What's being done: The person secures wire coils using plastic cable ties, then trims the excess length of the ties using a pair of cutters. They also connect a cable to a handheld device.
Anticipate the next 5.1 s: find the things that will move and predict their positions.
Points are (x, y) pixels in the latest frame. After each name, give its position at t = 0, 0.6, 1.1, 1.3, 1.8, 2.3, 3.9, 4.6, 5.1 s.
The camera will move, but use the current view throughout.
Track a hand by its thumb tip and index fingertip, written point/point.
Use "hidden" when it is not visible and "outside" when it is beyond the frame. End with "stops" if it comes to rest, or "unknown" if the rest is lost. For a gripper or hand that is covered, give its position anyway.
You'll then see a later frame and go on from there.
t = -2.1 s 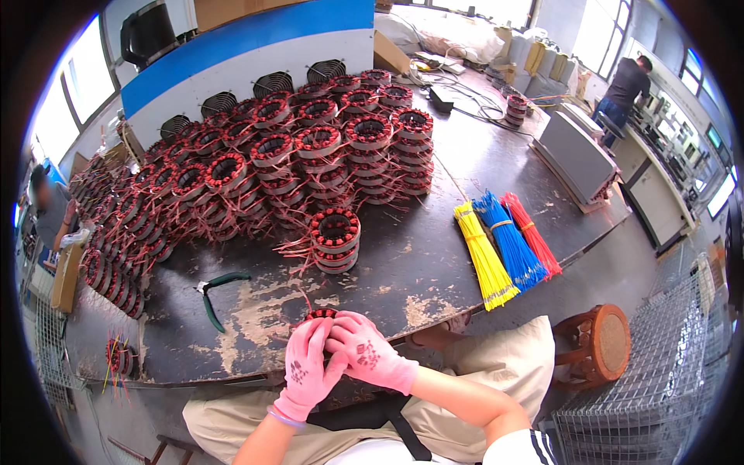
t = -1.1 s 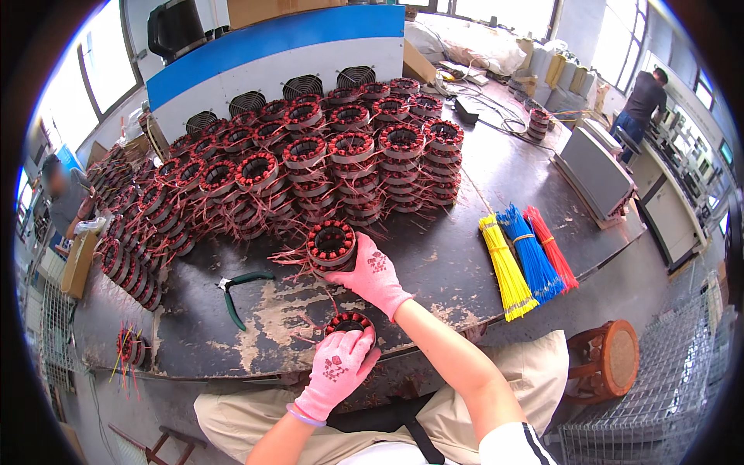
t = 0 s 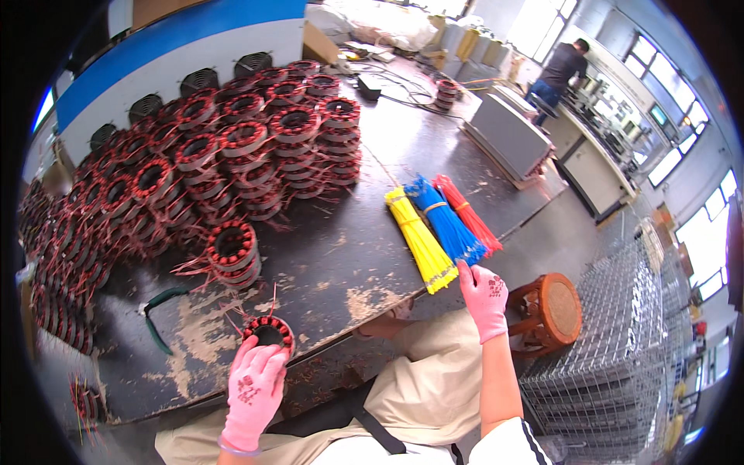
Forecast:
red wound stator coil: (269, 338) (278, 332) (254, 342) stops
yellow wire tie: hidden (432, 271) (248, 379) (246, 350) (241, 350) (254, 347) (251, 353) stops
left hand: (280, 370)/(284, 359) (298, 358)/(296, 335) (294, 374)/(305, 370) (274, 336)/(270, 315) (270, 337)/(272, 318) (289, 336)/(289, 324) (300, 339)/(298, 328) stops
right hand: (459, 265)/(466, 281) (435, 278)/(444, 287) (337, 381)/(338, 380) (304, 321)/(297, 310) (305, 321)/(305, 317) (314, 330)/(311, 328) (311, 332)/(312, 337) (314, 329)/(312, 314) (314, 329)/(315, 326)

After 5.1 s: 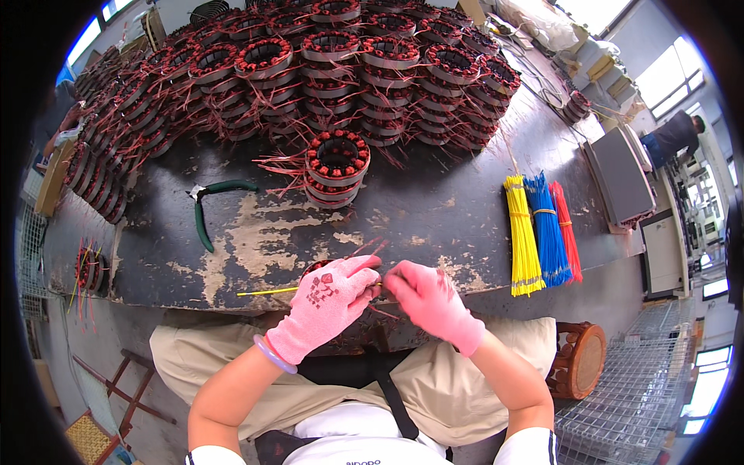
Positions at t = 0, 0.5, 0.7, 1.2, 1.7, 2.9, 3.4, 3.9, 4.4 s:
red wound stator coil: (320, 277) (320, 277) (320, 277) (320, 277) (320, 277) (320, 277) (321, 298) (321, 297) (333, 304)
yellow wire tie: (312, 288) (312, 287) (315, 287) (304, 286) (301, 287) (293, 289) (312, 286) stops
blue wire tie: hidden hidden hidden hidden hidden hidden (553, 238) (586, 259) (316, 282)
left hand: (369, 291)/(373, 279) (370, 293)/(374, 282) (371, 295)/(374, 282) (364, 293)/(366, 286) (361, 296)/(365, 286) (336, 277)/(340, 265) (336, 273)/(338, 251) (335, 272)/(336, 247) (334, 289)/(340, 274)
right hand: (388, 285)/(388, 282) (387, 288)/(383, 299) (397, 292)/(396, 280) (440, 294)/(453, 300) (383, 295)/(385, 283) (386, 299)/(364, 281) (556, 274)/(556, 287) (573, 294)/(574, 303) (396, 278)/(396, 266)

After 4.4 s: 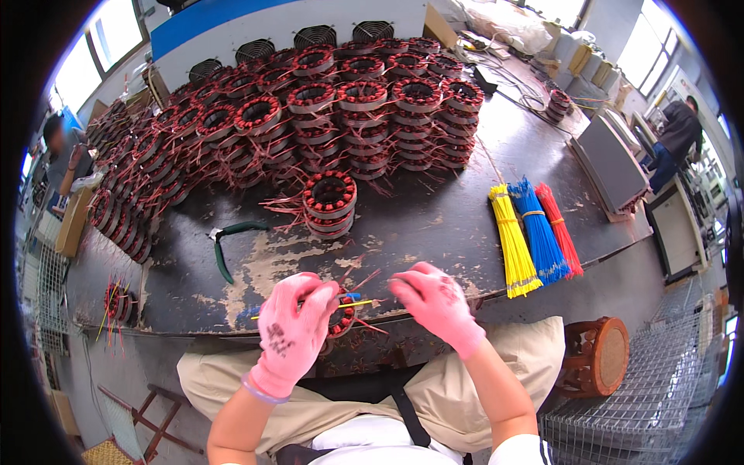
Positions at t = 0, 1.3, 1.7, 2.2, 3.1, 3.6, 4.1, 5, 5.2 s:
blue wire tie: (320, 298) (306, 308) (319, 304) stops
left hand: (336, 304)/(338, 289) (366, 304)/(366, 291) (374, 306)/(372, 296) stops
right hand: (392, 292)/(393, 283) (385, 293)/(380, 285) (385, 289)/(384, 281) (389, 303)/(385, 296) (388, 308)/(390, 295) (386, 301)/(390, 302) (394, 304)/(390, 315) (414, 317)/(416, 297) (392, 308)/(390, 289)

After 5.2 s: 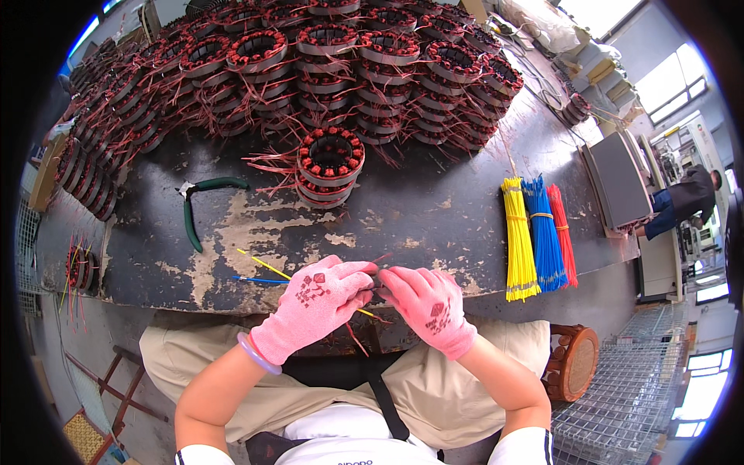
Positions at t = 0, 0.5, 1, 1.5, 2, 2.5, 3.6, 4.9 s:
red wire tie: hidden hidden hidden hidden (564, 242) (558, 239) (341, 299) (301, 278)
left hand: (362, 297)/(366, 287) (364, 298)/(367, 287) (365, 298)/(366, 286) (336, 277)/(351, 259) (338, 276)/(347, 254) (334, 275)/(344, 253) (413, 324)/(442, 312) (354, 283)/(360, 272)
right hand: (382, 297)/(385, 276) (381, 296)/(388, 290) (384, 302)/(376, 285) (384, 298)/(361, 282) (576, 277)/(580, 277) (568, 273)/(571, 274) (451, 327)/(456, 314) (382, 278)/(379, 268)

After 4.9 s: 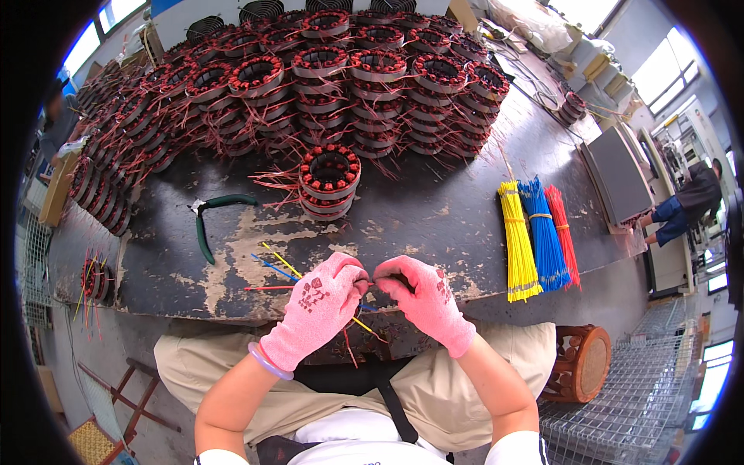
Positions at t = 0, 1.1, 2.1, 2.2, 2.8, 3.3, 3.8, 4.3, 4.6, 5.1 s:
red wire tie: (306, 286) (309, 288) (309, 289) (310, 289) (315, 288) (320, 293) (291, 288) stops
left hand: (356, 289)/(361, 279) (363, 299)/(367, 289) (366, 300)/(367, 291) (368, 301)/(369, 292) (369, 303)/(370, 295) (376, 318)/(378, 307) (347, 301)/(349, 296) (349, 301)/(351, 294) stops
right hand: (383, 283)/(379, 274) (389, 298)/(386, 289) (386, 298)/(384, 286) (383, 295)/(384, 292) (388, 301)/(385, 302) (394, 308)/(400, 320) (416, 326)/(425, 320) (371, 307)/(372, 311) (370, 303)/(368, 292) (375, 304)/(361, 282)

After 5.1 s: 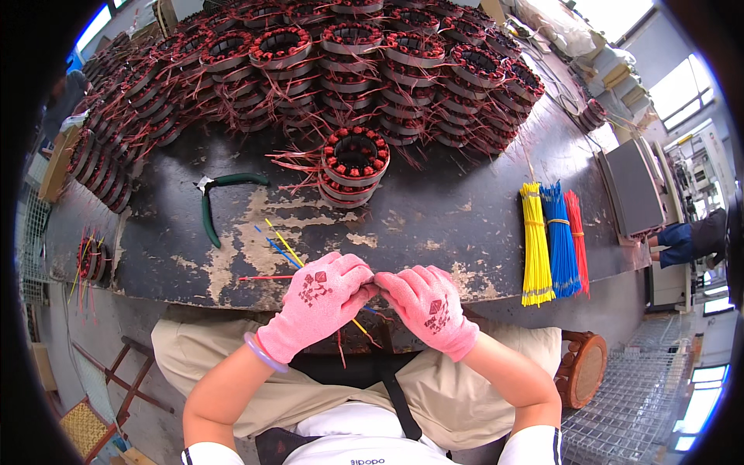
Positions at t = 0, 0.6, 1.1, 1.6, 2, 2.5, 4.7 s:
red wound stator coil: hidden (328, 294) (272, 292) (281, 286) (296, 288) (313, 277) (383, 247)
yellow wire tie: (315, 280) (314, 279) (260, 283) (268, 280) (256, 263) (293, 267) (362, 245)
blue wire tie: (310, 276) (309, 276) (246, 275) (259, 280) (252, 273) (292, 267) (369, 240)
red wire tie: (305, 278) (300, 282) (249, 288) (267, 284) (279, 278) (294, 270) (364, 244)
green-handled cutters: (220, 195) (220, 195) (220, 195) (220, 195) (228, 191) (423, 229) (463, 265)
left hand: (368, 292)/(368, 282) (327, 334)/(349, 268) (277, 328)/(276, 261) (302, 319)/(276, 256) (320, 310)/(292, 249) (328, 311)/(309, 243) (388, 282)/(386, 216)
right hand: (392, 298)/(380, 275) (399, 273)/(385, 252) (421, 214)/(419, 177) (294, 256)/(302, 202) (221, 228)/(254, 177) (428, 237)/(394, 233) (468, 261)/(447, 278)

